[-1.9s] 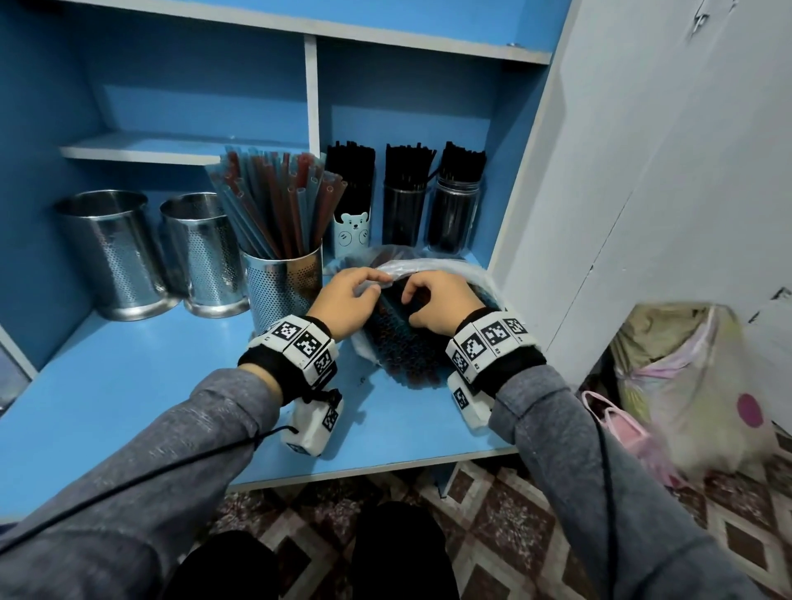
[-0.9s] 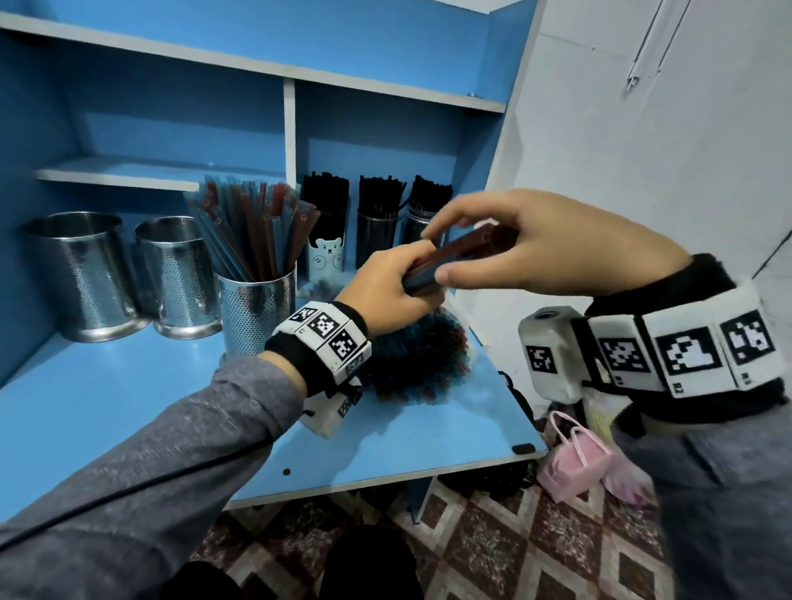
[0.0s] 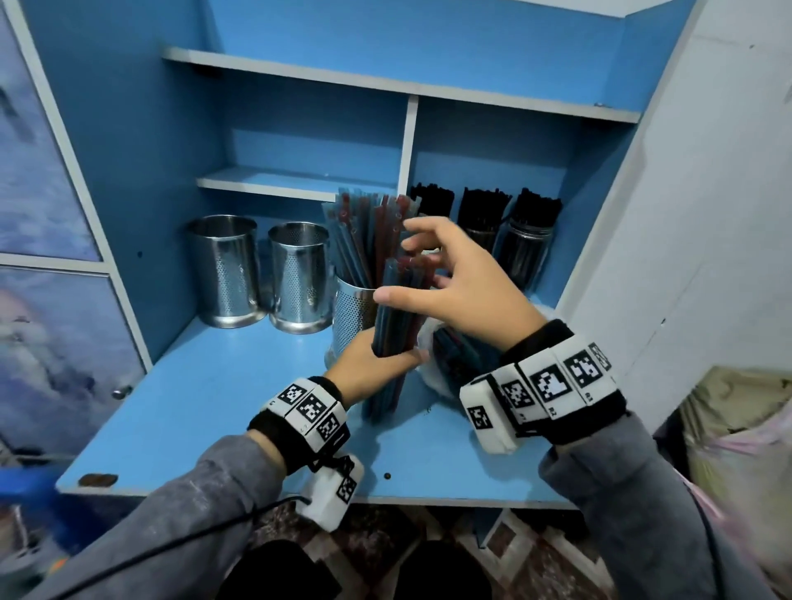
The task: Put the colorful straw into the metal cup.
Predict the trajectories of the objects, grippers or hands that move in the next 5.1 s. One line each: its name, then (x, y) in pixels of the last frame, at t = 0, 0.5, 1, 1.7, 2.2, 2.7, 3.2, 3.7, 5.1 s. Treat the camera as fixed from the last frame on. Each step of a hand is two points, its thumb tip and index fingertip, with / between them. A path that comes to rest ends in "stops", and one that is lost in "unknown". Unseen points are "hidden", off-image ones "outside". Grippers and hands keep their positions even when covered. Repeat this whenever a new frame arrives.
perforated metal cup: (353, 317) (353, 317) (364, 332) stops
bundle of red and blue straws: (395, 332) (431, 237) (436, 171) (451, 155) (433, 188) (387, 206) (377, 246) (380, 239) hidden
left hand: (424, 353)/(411, 352) (413, 304)/(355, 272) (397, 292)/(360, 250) (394, 296)/(360, 257) (395, 297)/(363, 260) (394, 298)/(362, 257) (395, 296)/(360, 258) (396, 295)/(362, 255) (396, 303)/(347, 255)
right hand: (376, 292)/(397, 233) (392, 237)/(396, 229) (410, 134)/(423, 136) (442, 96)/(462, 106) (414, 138)/(436, 144) (359, 179)/(393, 153) (345, 165)/(359, 196) (398, 184)/(409, 203) (385, 235)/(390, 237)

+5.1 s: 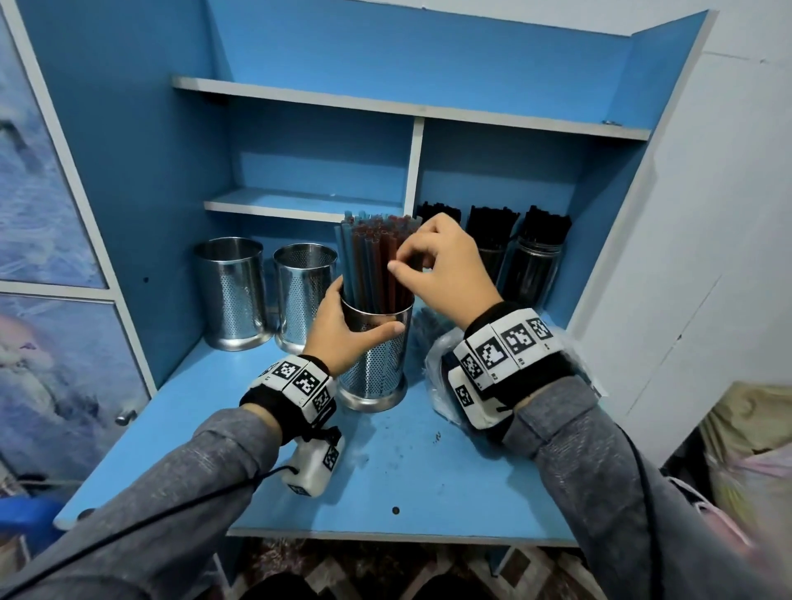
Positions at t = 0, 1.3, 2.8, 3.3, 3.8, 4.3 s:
perforated metal cup: (374, 355) (367, 340) (367, 340) (367, 340) (367, 340) (377, 358)
bundle of blue and red straws: hidden hidden (575, 298) (418, 372) (421, 359) (466, 218)
left hand: (403, 327)/(353, 277) (453, 347)/(475, 340) (589, 320)/(563, 330) (452, 395)/(441, 384) (444, 416)/(433, 417) (412, 322)/(331, 252)
right hand: (391, 260)/(397, 262) (498, 377)/(479, 347) (585, 233)/(583, 202) (418, 301)/(402, 288) (391, 371)/(390, 325) (434, 201)/(439, 205)

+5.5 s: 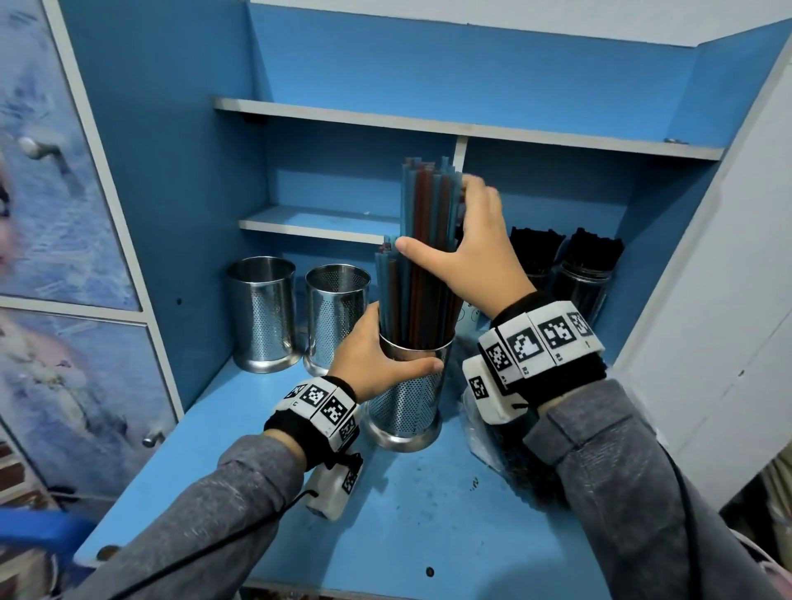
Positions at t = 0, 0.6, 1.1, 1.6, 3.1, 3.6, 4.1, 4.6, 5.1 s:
perforated metal cup: (408, 395) (409, 397) (409, 396) (408, 398) (409, 400) (408, 400) (410, 398) (406, 395) (404, 338)
bundle of blue and red straws: (428, 257) (428, 277) (425, 275) (424, 283) (419, 309) (412, 312) hidden hidden hidden
left hand: (445, 365)/(403, 306) (446, 366)/(403, 306) (445, 367)/(399, 307) (445, 366)/(400, 305) (444, 367)/(402, 309) (444, 364)/(401, 304) (426, 367)/(393, 306) (344, 303)/(308, 270) (358, 293)/(303, 268)
right hand: (397, 237)/(439, 185) (419, 232)/(415, 184) (411, 230)/(413, 186) (429, 251)/(428, 205) (399, 253)/(392, 227) (394, 294)/(385, 242) (444, 240)/(440, 226) (400, 366)/(419, 325) (389, 306)/(429, 298)

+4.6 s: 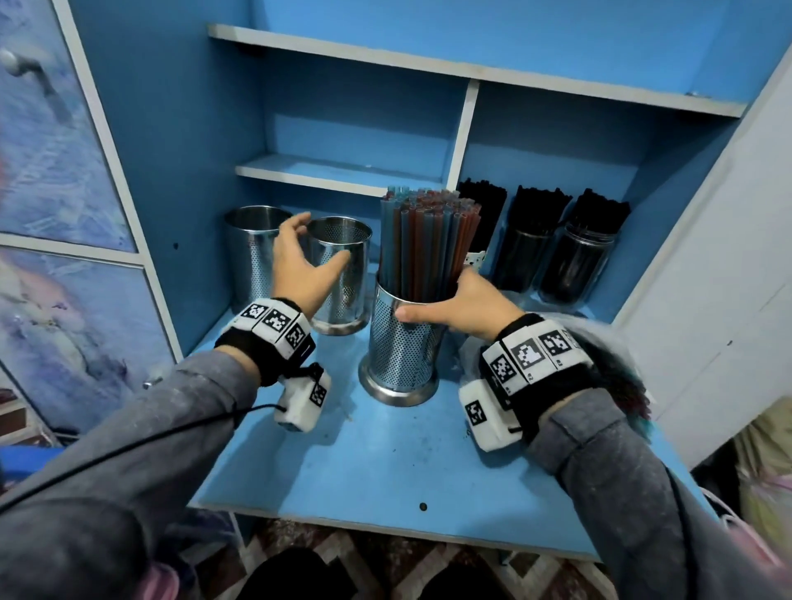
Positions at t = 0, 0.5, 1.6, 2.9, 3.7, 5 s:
perforated metal cup: (406, 345) (406, 294) (423, 274) stops
perforated metal cup: (340, 276) (337, 273) (388, 347) (406, 339) stops
bundle of blue and green straws: hidden hidden hidden hidden (653, 315) (473, 365)
left hand: (345, 254)/(308, 219) (359, 246)/(302, 219) (413, 321)/(350, 271) (497, 341)/(514, 326) (631, 325)/(642, 321) (498, 393)/(495, 375)
right hand: (400, 317)/(420, 279) (390, 260)/(430, 254) (503, 345)/(522, 375) (558, 376)/(542, 354) (658, 317)/(639, 271) (466, 285)/(461, 266)

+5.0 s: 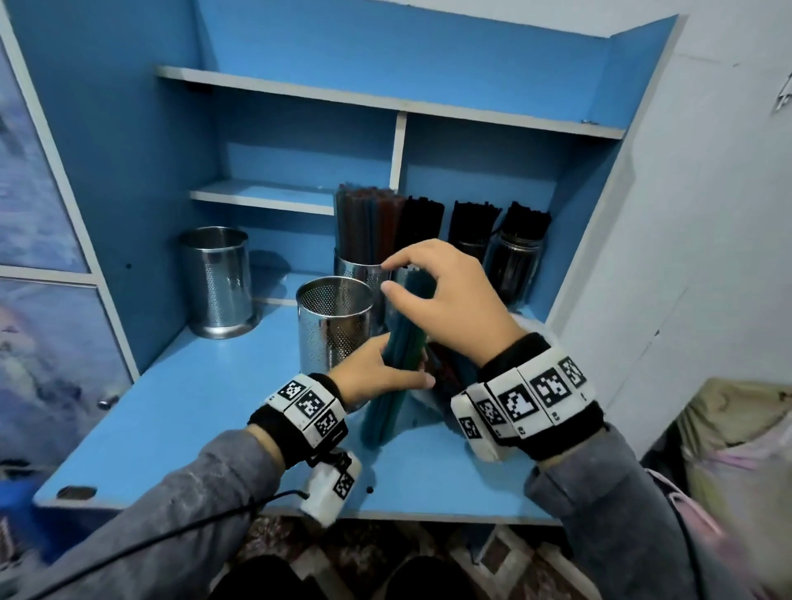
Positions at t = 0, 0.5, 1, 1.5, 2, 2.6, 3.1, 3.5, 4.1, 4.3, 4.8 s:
perforated metal cup: (334, 325) (334, 325) (334, 325) (348, 345) (344, 335) stops
bundle of blue and green straws: (398, 353) (390, 350) (435, 212) (358, 281) stops
bundle of mostly red straws: hidden hidden hidden hidden hidden hidden hidden (498, 347) (536, 299) (523, 282) (394, 352)
left hand: (431, 380)/(426, 363) (418, 378)/(410, 380) (392, 301)/(323, 227) (370, 333)/(327, 286) (417, 352)/(414, 343) (422, 345)/(448, 337) (427, 342)/(449, 326) (493, 376)/(502, 313) (540, 326)/(543, 315) (541, 308)/(532, 305) (436, 356)/(430, 328)
right hand: (384, 283)/(382, 268) (376, 321)/(401, 241) (388, 216)/(398, 216) (326, 310)/(349, 285) (435, 338)/(448, 352) (450, 371)/(440, 357) (466, 370)/(454, 351) (524, 377)/(499, 359) (574, 238)/(570, 238) (520, 227)/(539, 190) (388, 280)/(384, 257)

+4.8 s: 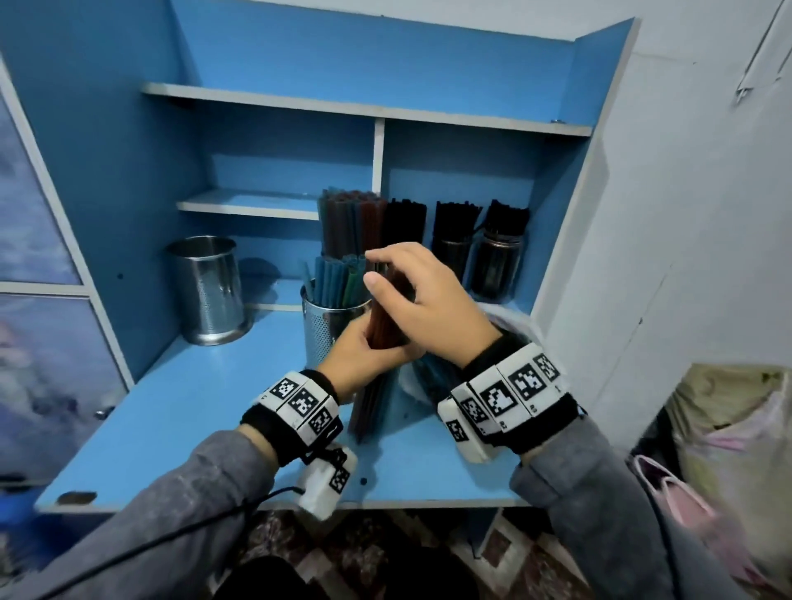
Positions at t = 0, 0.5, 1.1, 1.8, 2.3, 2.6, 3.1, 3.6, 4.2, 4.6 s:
bundle of mostly red straws: (380, 346) (389, 341) (381, 226) (348, 269) stops
bundle of dark blue straws: hidden hidden hidden hidden hidden hidden hidden hidden (457, 344) (517, 345)
left hand: (421, 349)/(414, 322) (412, 378)/(411, 364) (360, 320)/(314, 271) (359, 321)/(323, 276) (387, 319)/(382, 305) (429, 334)/(445, 323) (403, 347)/(441, 328) (406, 349)/(441, 324) (421, 343)/(435, 314) (522, 363)/(537, 318)
right hand: (369, 277)/(366, 255) (353, 342)/(360, 308) (358, 195)/(367, 199) (331, 252)/(347, 216) (429, 330)/(449, 346) (443, 364)/(464, 339) (452, 371)/(438, 351) (439, 377)/(439, 353) (468, 369)/(453, 344) (532, 372)/(481, 340)

